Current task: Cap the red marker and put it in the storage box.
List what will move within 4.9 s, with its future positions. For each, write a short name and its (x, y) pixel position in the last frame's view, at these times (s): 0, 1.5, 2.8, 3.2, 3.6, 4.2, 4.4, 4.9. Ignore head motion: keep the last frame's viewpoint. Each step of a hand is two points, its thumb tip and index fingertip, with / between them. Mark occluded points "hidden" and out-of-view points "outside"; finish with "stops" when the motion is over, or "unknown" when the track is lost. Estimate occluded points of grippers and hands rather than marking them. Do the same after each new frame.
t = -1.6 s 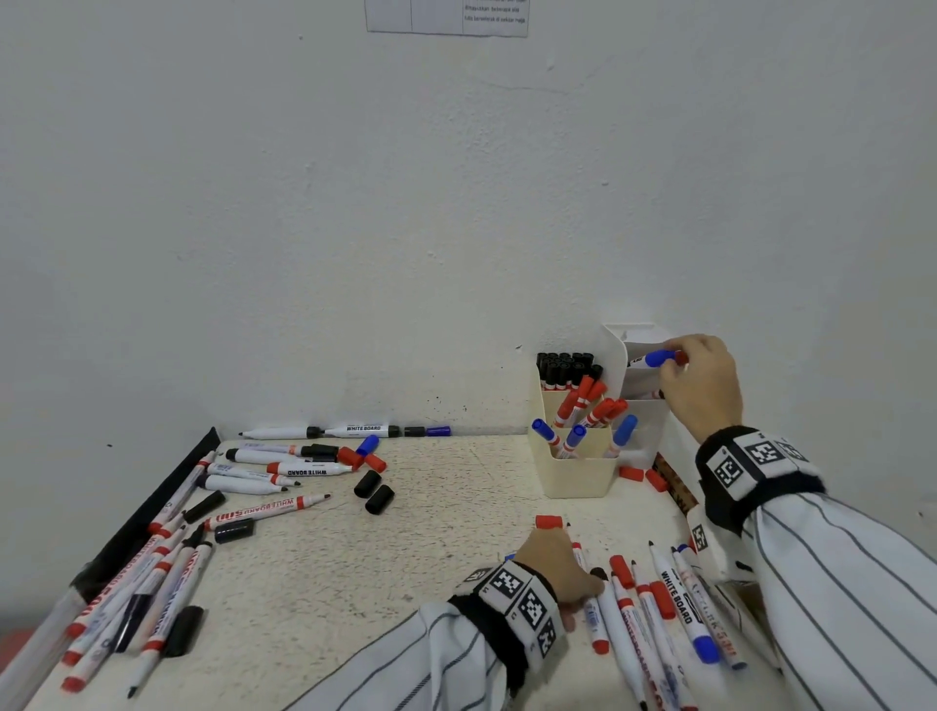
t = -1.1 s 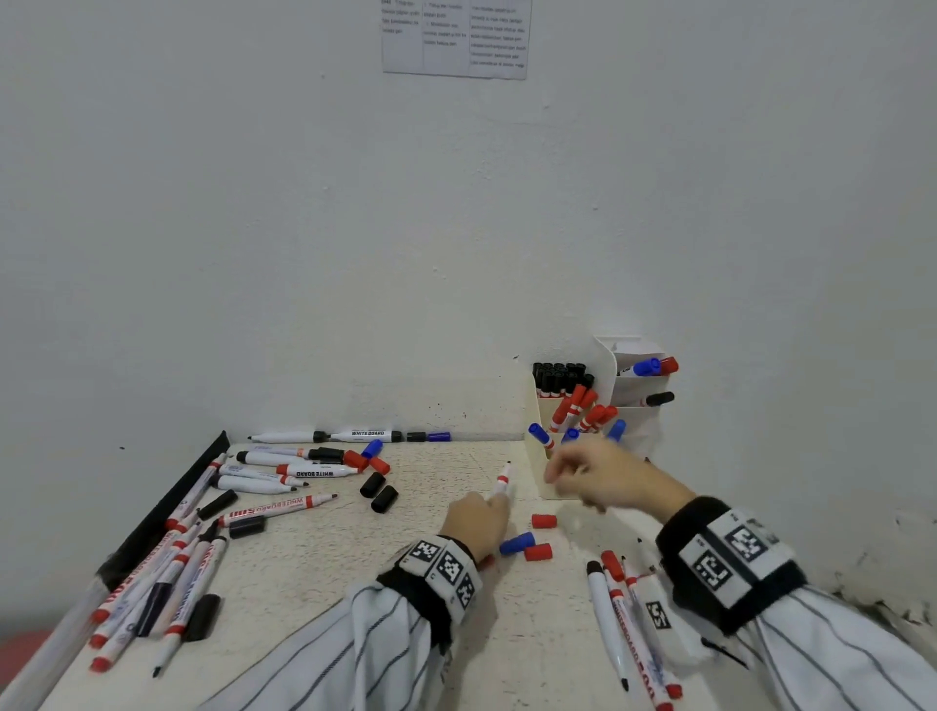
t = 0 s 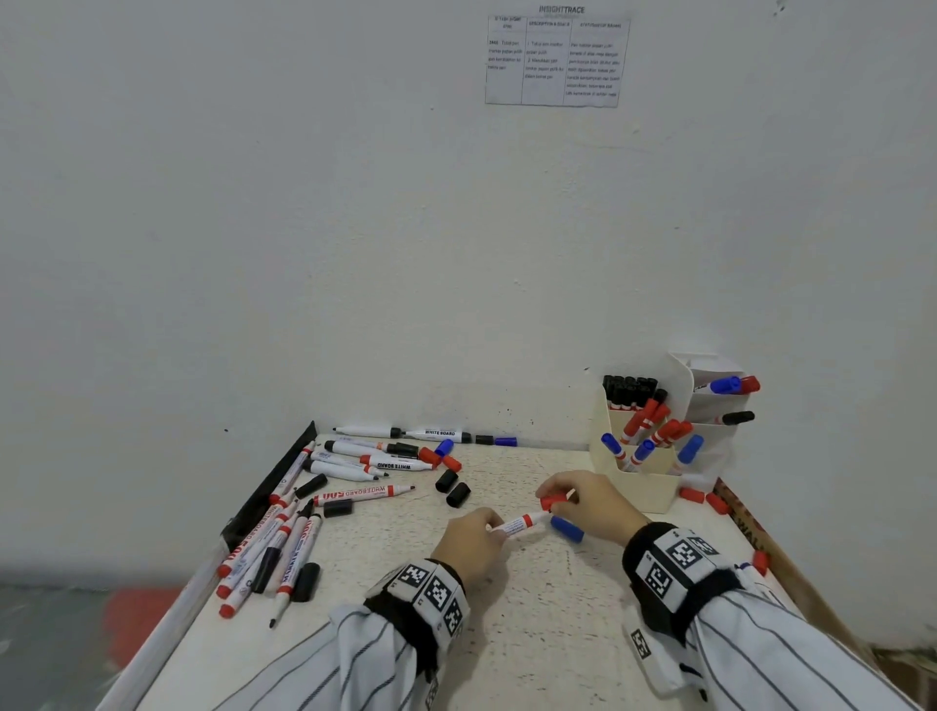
red marker: (511, 526) (623, 445) (628, 433) hidden hidden hidden hidden hidden
red marker cap: (553, 501) (663, 400) (634, 413) hidden hidden hidden hidden hidden
blue marker cap: (567, 529) hidden (487, 512) (486, 513) (497, 520) (493, 528) (492, 529) (534, 547)
blue-tipped marker with red print: (776, 629) (776, 629) (776, 629) (776, 629) (782, 636) (772, 619) (762, 618) (736, 612)
left hand: (500, 522)/(501, 524) (558, 546)/(562, 526) (491, 511)/(490, 505) (491, 511)/(489, 508) (498, 522)/(499, 517) (495, 532)/(496, 528) (493, 531)/(495, 529) (527, 542)/(527, 553)
right hand: (554, 503)/(536, 495) (653, 389)/(644, 399) (645, 410)/(633, 400) (709, 401)/(696, 405) (760, 617)/(756, 608) (786, 629)/(776, 600) (758, 631)/(750, 592) (711, 588)/(737, 584)

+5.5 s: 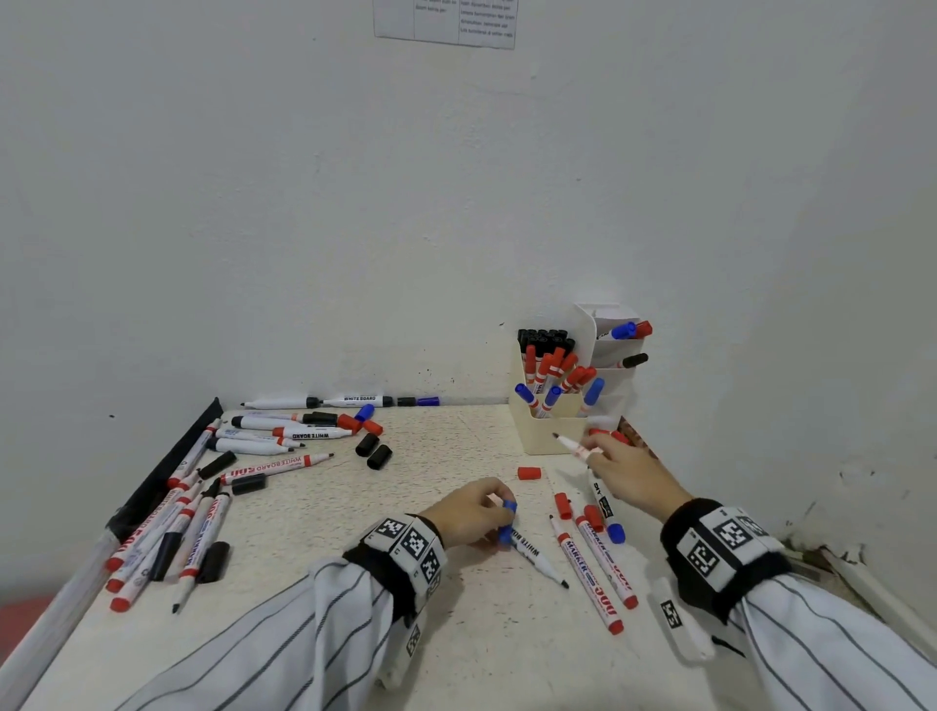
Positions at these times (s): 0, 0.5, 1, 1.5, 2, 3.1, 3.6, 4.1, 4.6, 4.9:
blue marker cap: (508, 512) (475, 497) (477, 499) (486, 492) (587, 367) hidden hidden hidden hidden hidden
blue-tipped marker with red print: (589, 454) (535, 483) (517, 500) (521, 493) (591, 408) hidden hidden hidden hidden hidden
black whiteboard marker: (533, 556) (533, 556) (533, 556) (533, 556) (545, 524) (342, 438) (309, 448) (329, 454) (341, 452) (340, 452)
black marker cap: (379, 457) (379, 457) (379, 457) (379, 457) (379, 457) (379, 457) (386, 461) (420, 431) stops
left hand: (512, 512)/(515, 511) (477, 499)/(483, 481) (476, 494)/(485, 486) (482, 471)/(477, 505) (523, 508)/(533, 483) (357, 456)/(356, 469) (347, 467)/(346, 471) (362, 475)/(366, 463) (366, 480)/(370, 459) (367, 477)/(370, 456)
right hand: (583, 448)/(573, 451) (526, 487)/(511, 479) (497, 493)/(492, 503) (498, 490)/(493, 495) (579, 390)/(579, 380) (522, 358)/(521, 360) (390, 466)/(364, 457) (403, 439)/(408, 431) (417, 438)/(411, 431) (422, 431)/(412, 426)

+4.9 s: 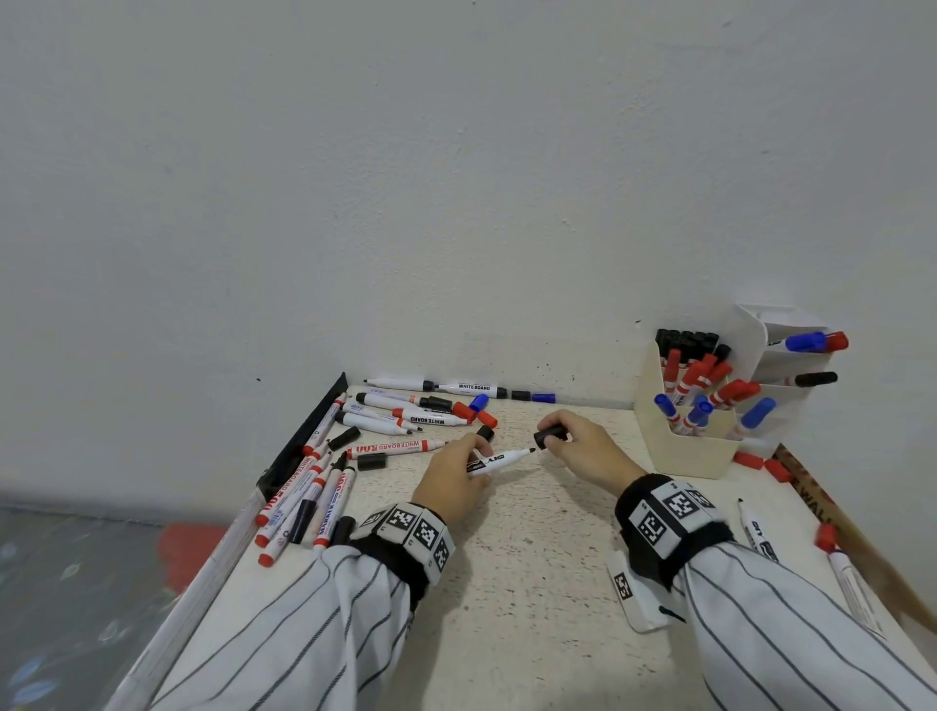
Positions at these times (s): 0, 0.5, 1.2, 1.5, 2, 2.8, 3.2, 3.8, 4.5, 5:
black whiteboard marker: (495, 462) (503, 461) (504, 460) (504, 461) (533, 446) (543, 437) (546, 438) (532, 440) (834, 326) (805, 373)
black marker cap: (550, 435) (544, 446) (535, 447) (537, 450) (560, 440) (565, 432) (568, 435) (556, 429) (884, 300) (842, 369)
red marker: (395, 447) (395, 447) (395, 447) (395, 447) (395, 447) (395, 447) (395, 447) (395, 447) (395, 448) (438, 395)
left hand: (487, 474)/(491, 452) (506, 465)/(507, 448) (504, 468)/(505, 451) (510, 470)/(509, 452) (547, 442)/(539, 436) (558, 432)/(535, 450) (564, 425)/(560, 453) (553, 427)/(545, 446) (425, 431)/(409, 430) (442, 391)/(435, 387)
right hand: (548, 433)/(536, 426) (537, 437)/(531, 440) (540, 447)/(530, 433) (533, 428)/(532, 444) (554, 409)/(558, 430) (568, 407)/(571, 420) (569, 403)/(577, 420) (551, 395)/(559, 415) (878, 302)/(887, 279) (837, 371)/(846, 353)

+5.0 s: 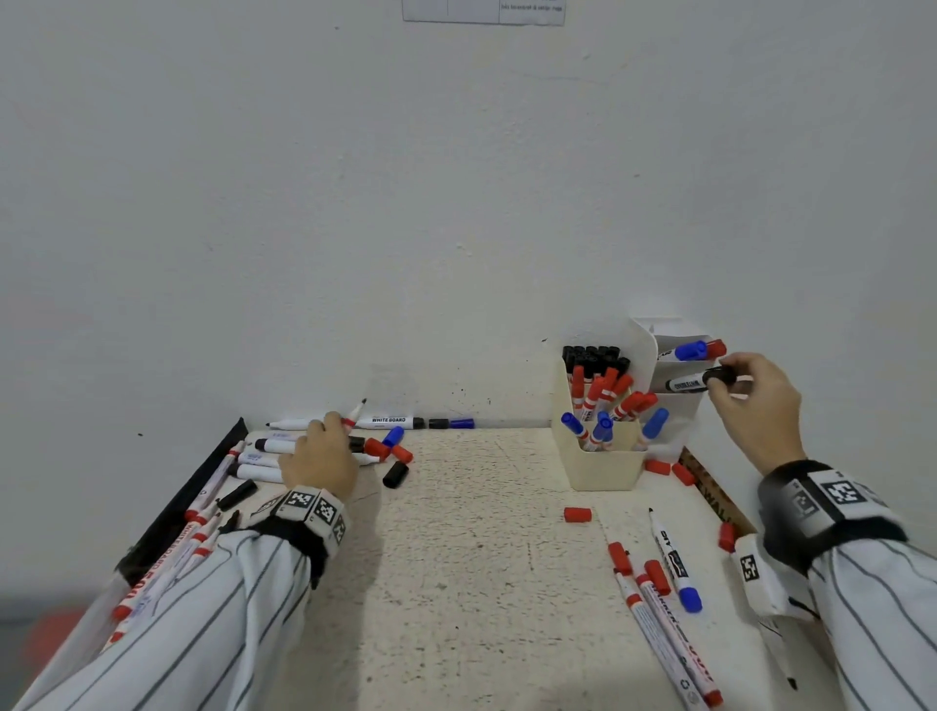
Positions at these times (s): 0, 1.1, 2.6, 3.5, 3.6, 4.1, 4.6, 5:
black whiteboard marker: (691, 383) hidden (663, 386) stops
black marker cap: (720, 377) (675, 385) stops
red marker: (340, 437) (392, 511) (413, 501) (424, 494) (426, 489) (431, 487) (422, 498) (366, 512)
red marker cap: (577, 515) (577, 515) (466, 460) (465, 465) (466, 464) (470, 462) (453, 465) (410, 450)
left hand: (343, 432)/(337, 427) (410, 475)/(410, 496) (421, 494)/(431, 484) (437, 482)/(446, 487) (442, 482)/(444, 492) (446, 474)/(441, 496) (435, 468)/(440, 507) (398, 455)/(417, 492)
right hand: (718, 378)/(723, 360) (585, 331)/(575, 328) (472, 463)/(464, 452) (466, 433)/(474, 474) (467, 433)/(473, 474) (477, 435)/(477, 467) (454, 436)/(457, 468) (407, 415)/(417, 452)

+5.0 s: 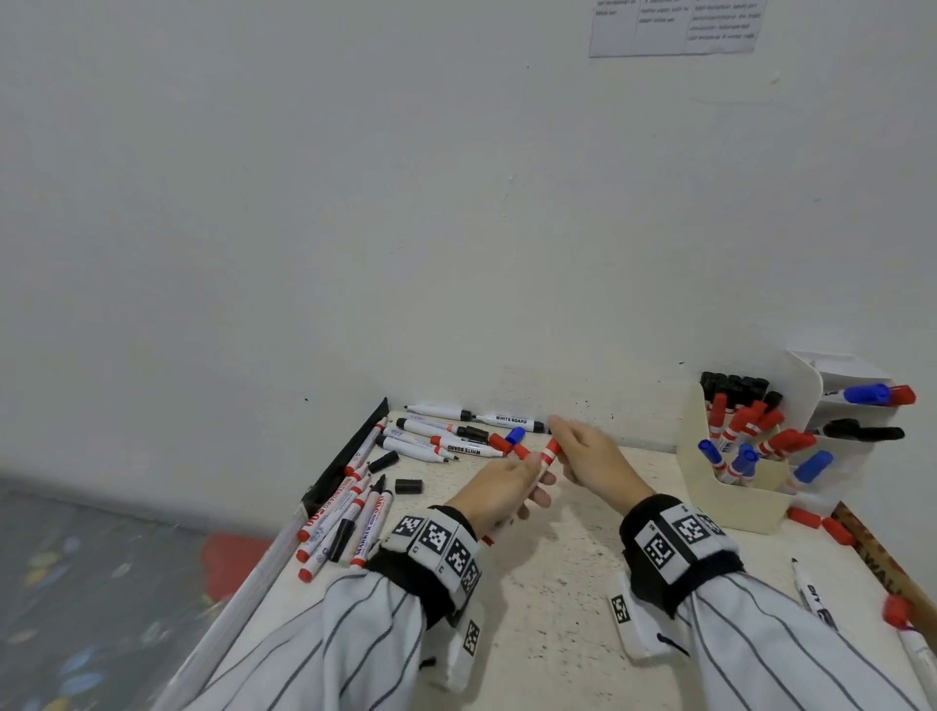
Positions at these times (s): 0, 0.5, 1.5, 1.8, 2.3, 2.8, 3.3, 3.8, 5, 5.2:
red marker: (523, 491) (514, 451) (731, 418) hidden hidden hidden hidden hidden hidden hidden
red marker cap: (553, 446) (540, 418) (753, 388) hidden hidden hidden hidden hidden hidden hidden
black-tipped marker with red print: (370, 531) hidden hidden (390, 487) (417, 506) (437, 450) (486, 510) (491, 494) (518, 488) (522, 488)
black marker cap: (557, 431) (557, 431) (557, 431) (557, 431) (557, 431) (557, 431) (557, 431) (554, 430) (572, 462) (562, 468)
left hand: (539, 450)/(553, 487) (373, 518)/(365, 495) (411, 505)/(434, 508) (394, 524)/(411, 512) (412, 502)/(420, 495) (443, 419)/(441, 414) (495, 481)/(488, 484) (497, 486)/(491, 492) (524, 489)/(526, 477) (528, 491)/(529, 478)
right hand: (549, 414)/(555, 450) (546, 390)/(545, 408) (760, 382)/(751, 380) (732, 414)/(726, 408) (709, 423)/(711, 415) (710, 424)/(708, 415) (583, 427)/(572, 414) (564, 446)/(556, 421) (572, 467)/(570, 452) (562, 472)/(559, 460)

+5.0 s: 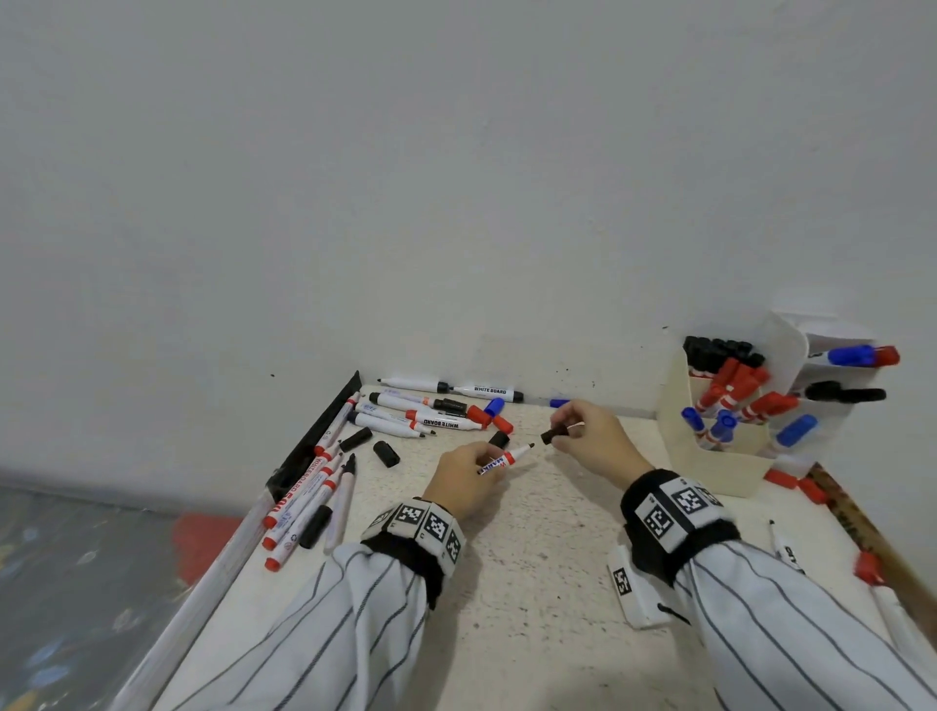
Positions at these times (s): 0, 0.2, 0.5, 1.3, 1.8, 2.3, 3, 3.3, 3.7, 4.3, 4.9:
black-tipped marker with red print: (498, 463) (501, 463) (504, 468) (523, 463) (516, 471) (527, 445) (564, 410) (668, 375) (753, 361) (771, 326) (750, 334)
black marker cap: (553, 434) (543, 440) (534, 451) (544, 445) (541, 443) (559, 408) (599, 368) (702, 334) (800, 334) (798, 293) (766, 304)
white marker with black neck: (340, 503) (340, 503) (340, 503) (340, 503) (340, 503) (340, 503) (398, 461) (422, 443) (486, 458) (490, 446) (491, 449)
left hand: (505, 463)/(507, 450) (508, 465)/(510, 452) (518, 482)/(515, 456) (522, 451)/(530, 479) (524, 440)/(533, 480) (434, 443)/(442, 428) (367, 491)/(352, 464) (433, 458)/(408, 440) (493, 458)/(487, 458) (499, 450)/(493, 445) (497, 452)/(491, 447)
right hand: (553, 439)/(552, 423) (543, 444)/(541, 433) (534, 437)/(536, 445) (538, 415)/(552, 449) (532, 415)/(550, 448) (559, 388)/(558, 406) (590, 361)/(593, 360) (692, 328)/(693, 323) (791, 330)/(787, 321) (808, 306)/(783, 289) (760, 308)/(768, 306)

